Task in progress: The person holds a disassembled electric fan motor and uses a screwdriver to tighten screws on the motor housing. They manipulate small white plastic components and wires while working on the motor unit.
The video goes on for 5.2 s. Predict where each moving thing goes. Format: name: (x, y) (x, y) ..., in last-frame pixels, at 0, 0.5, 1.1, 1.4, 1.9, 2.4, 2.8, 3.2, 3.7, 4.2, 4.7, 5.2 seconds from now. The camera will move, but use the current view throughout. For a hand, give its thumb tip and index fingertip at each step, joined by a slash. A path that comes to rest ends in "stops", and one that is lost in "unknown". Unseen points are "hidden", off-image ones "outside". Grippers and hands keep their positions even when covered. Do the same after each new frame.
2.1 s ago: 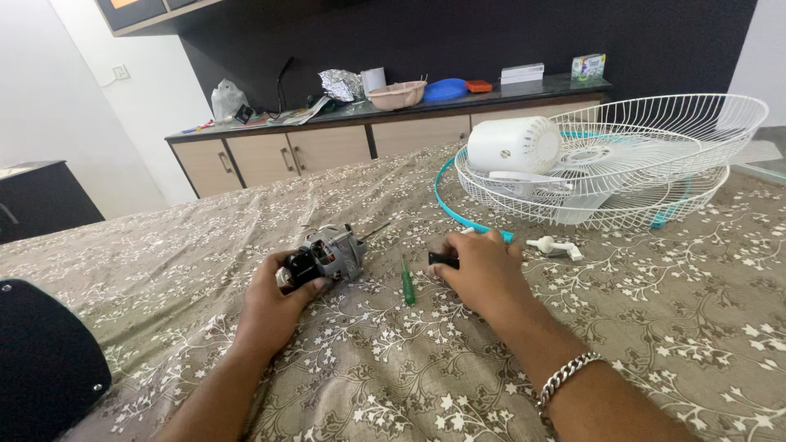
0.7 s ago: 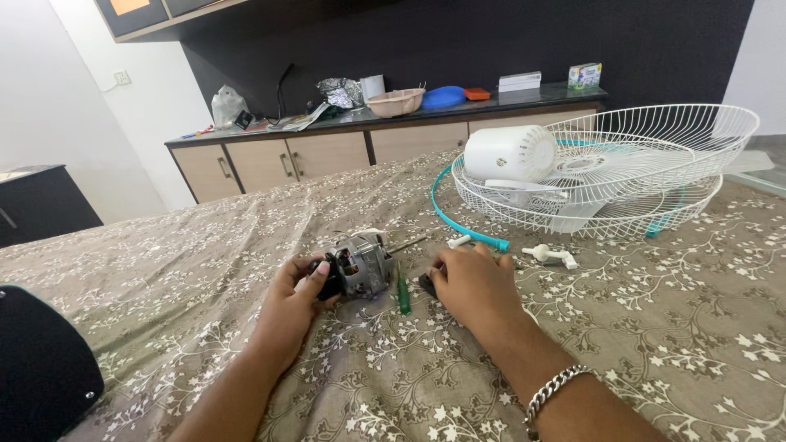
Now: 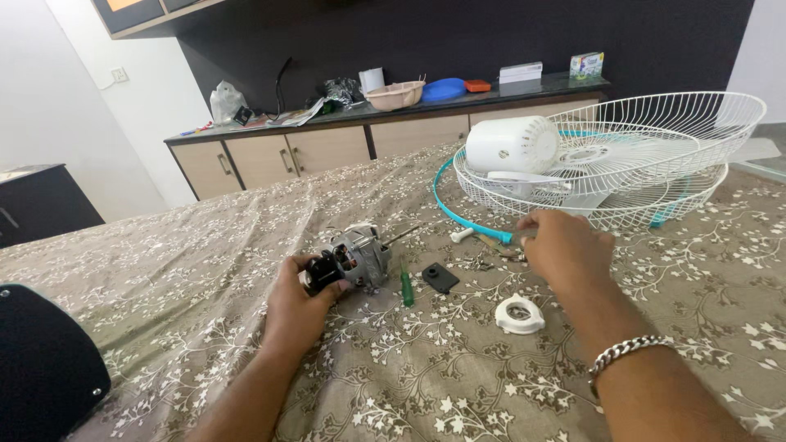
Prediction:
white plastic gear shaft: (543, 247) (541, 245) (544, 207) (582, 188) (520, 207) (356, 271) (351, 286) (357, 285) (352, 278) (362, 277) (359, 279) (350, 275)
left hand: (347, 286)/(315, 263) (343, 287)/(313, 264) (344, 290)/(312, 264) (342, 289)/(313, 264) (325, 286)/(302, 250) (328, 273)/(335, 259) (336, 283)/(336, 266) (337, 289)/(328, 259) (333, 288)/(310, 253) (319, 282)/(306, 254) (309, 274)/(304, 256) (302, 276)/(315, 261)
right hand: (524, 242)/(522, 237) (534, 250)/(542, 238) (554, 217)/(542, 206) (584, 175)/(576, 200) (513, 222)/(512, 216) (357, 280)/(349, 257) (361, 296)/(358, 293) (362, 288)/(359, 282) (360, 280)/(372, 271) (361, 287)/(363, 274) (345, 296)/(351, 275) (360, 290)/(359, 259)

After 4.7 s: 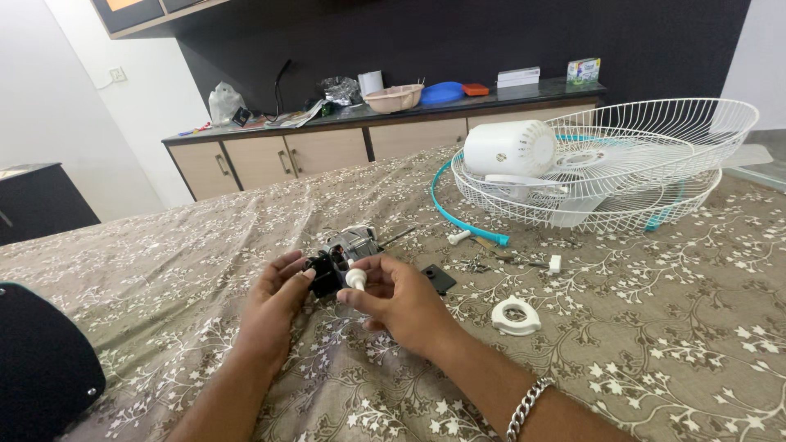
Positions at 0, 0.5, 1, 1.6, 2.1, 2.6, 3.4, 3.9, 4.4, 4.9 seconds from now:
black plastic gearbox cover: (438, 279) (438, 279) (438, 279) (438, 279) (438, 279) (438, 279) (413, 254) (349, 283) (341, 285) (337, 287)
white plastic gear shaft: (356, 279) (347, 275) (335, 279) (318, 273) (321, 275) (319, 273) (319, 271) hidden hidden hidden
left hand: (306, 274)/(301, 256) (299, 276)/(312, 261) (304, 280)/(309, 262) (301, 279)/(310, 260) (305, 285)/(315, 261) (332, 279)/(315, 258) (335, 290)/(316, 258) (325, 282)/(327, 268) (318, 275)/(313, 278) (318, 273)/(322, 274)
right hand: (342, 296)/(348, 275) (356, 290)/(356, 260) (339, 285)/(339, 278) (331, 283)/(313, 272) (326, 280)/(338, 275) (350, 282)/(367, 268) (406, 255)/(414, 245) (347, 277)/(342, 266) (331, 298)/(325, 259) (344, 316)/(340, 265)

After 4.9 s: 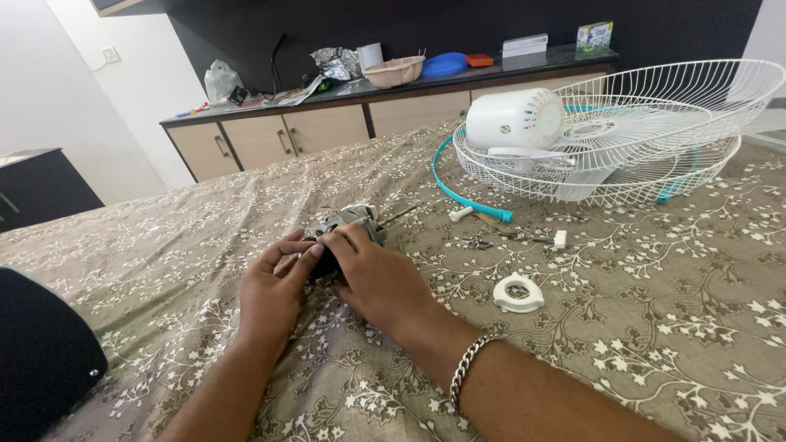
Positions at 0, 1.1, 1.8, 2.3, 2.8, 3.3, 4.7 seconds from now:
grey metal fan motor: (350, 226) (345, 231) (349, 239) (367, 239) stops
black plastic gearbox cover: (323, 260) (310, 249) (309, 244) (333, 241) stops
white plastic gear shaft: hidden (316, 252) (318, 250) (338, 248) stops
green screwdriver: (396, 260) (396, 260) (396, 260) (396, 260) (416, 258) (443, 248) (443, 248)
left hand: (312, 250)/(316, 251) (322, 262)/(314, 236) (326, 254)/(314, 238) (344, 256)/(331, 239) stops
right hand: (340, 292)/(334, 241) (333, 276)/(345, 273) (491, 210)/(496, 206) (475, 221)/(478, 216) (400, 284)/(408, 268) (471, 211)/(476, 210) (468, 223)/(487, 228)

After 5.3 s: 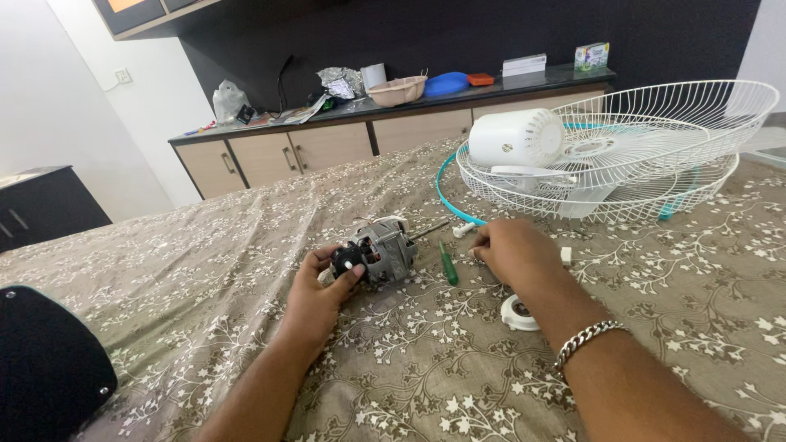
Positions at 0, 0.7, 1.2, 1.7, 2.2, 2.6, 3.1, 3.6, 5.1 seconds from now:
right hand: (473, 254)/(477, 251) (467, 263)/(473, 254) (466, 258)/(473, 257) (470, 254)/(468, 255) (466, 240)/(466, 236) (481, 209)/(468, 208) (452, 245)/(468, 246) (431, 271)/(445, 267) (454, 272)/(441, 266)

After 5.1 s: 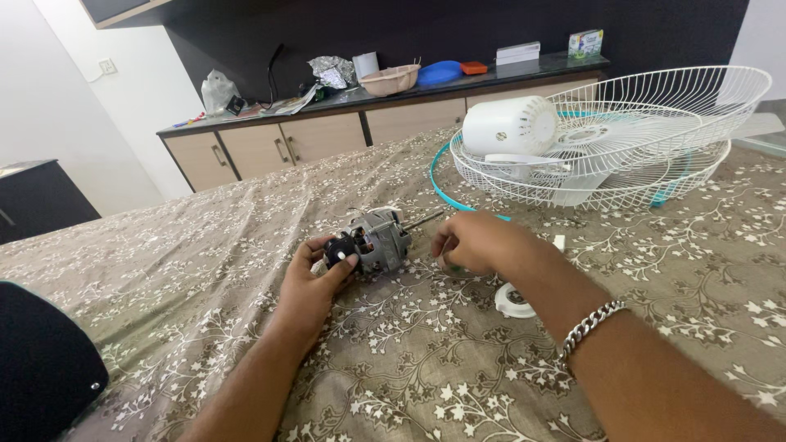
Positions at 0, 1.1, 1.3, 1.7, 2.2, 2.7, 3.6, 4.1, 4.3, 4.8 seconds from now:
green screwdriver: (456, 268) (456, 268) (456, 268) (456, 268) (456, 268) (456, 268) (456, 268) (456, 268) (456, 268) (445, 235)
left hand: (350, 261)/(337, 245) (324, 259)/(334, 241) (328, 267)/(334, 242) (325, 254)/(333, 237) (333, 247)/(336, 240) (333, 248)/(337, 243) (337, 248)/(338, 244) (337, 248)/(340, 244) (336, 246)/(340, 243) (330, 244)/(335, 241)
right hand: (449, 260)/(435, 253) (434, 273)/(438, 273) (423, 273)/(429, 272) (367, 285)/(373, 279) (355, 277)/(349, 273) (356, 281)/(350, 279) (351, 280)/(352, 276) (348, 283)/(355, 278) (344, 281)/(355, 278) (405, 239)/(447, 224)

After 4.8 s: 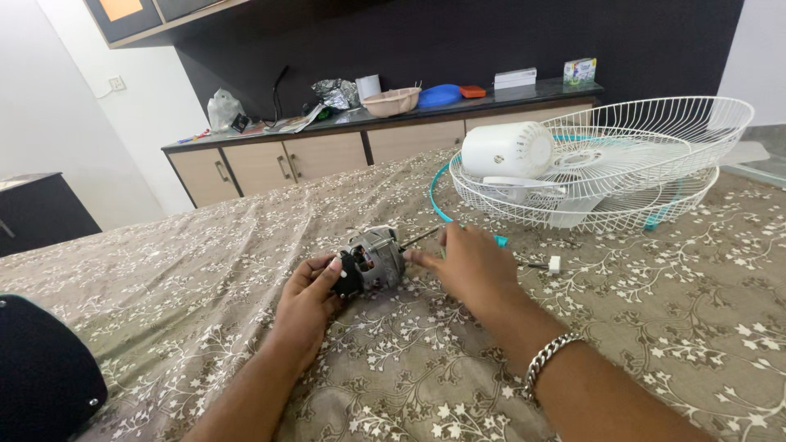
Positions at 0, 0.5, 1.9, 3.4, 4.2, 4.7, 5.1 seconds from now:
green screwdriver: (444, 250) (438, 232) (370, 302) (360, 296) (355, 300) (378, 301) (374, 301)
left hand: (334, 261)/(338, 259) (326, 262)/(328, 260) (324, 262)/(326, 259) (329, 263)/(330, 260) (351, 266)/(347, 257) (323, 266)/(326, 260) (330, 266)/(331, 261)
right hand: (408, 258)/(448, 244) (431, 234)/(440, 235) (357, 308)/(372, 298) (364, 300)/(379, 306) (352, 309)/(371, 311) (360, 306)/(374, 297) (364, 305)/(378, 301)

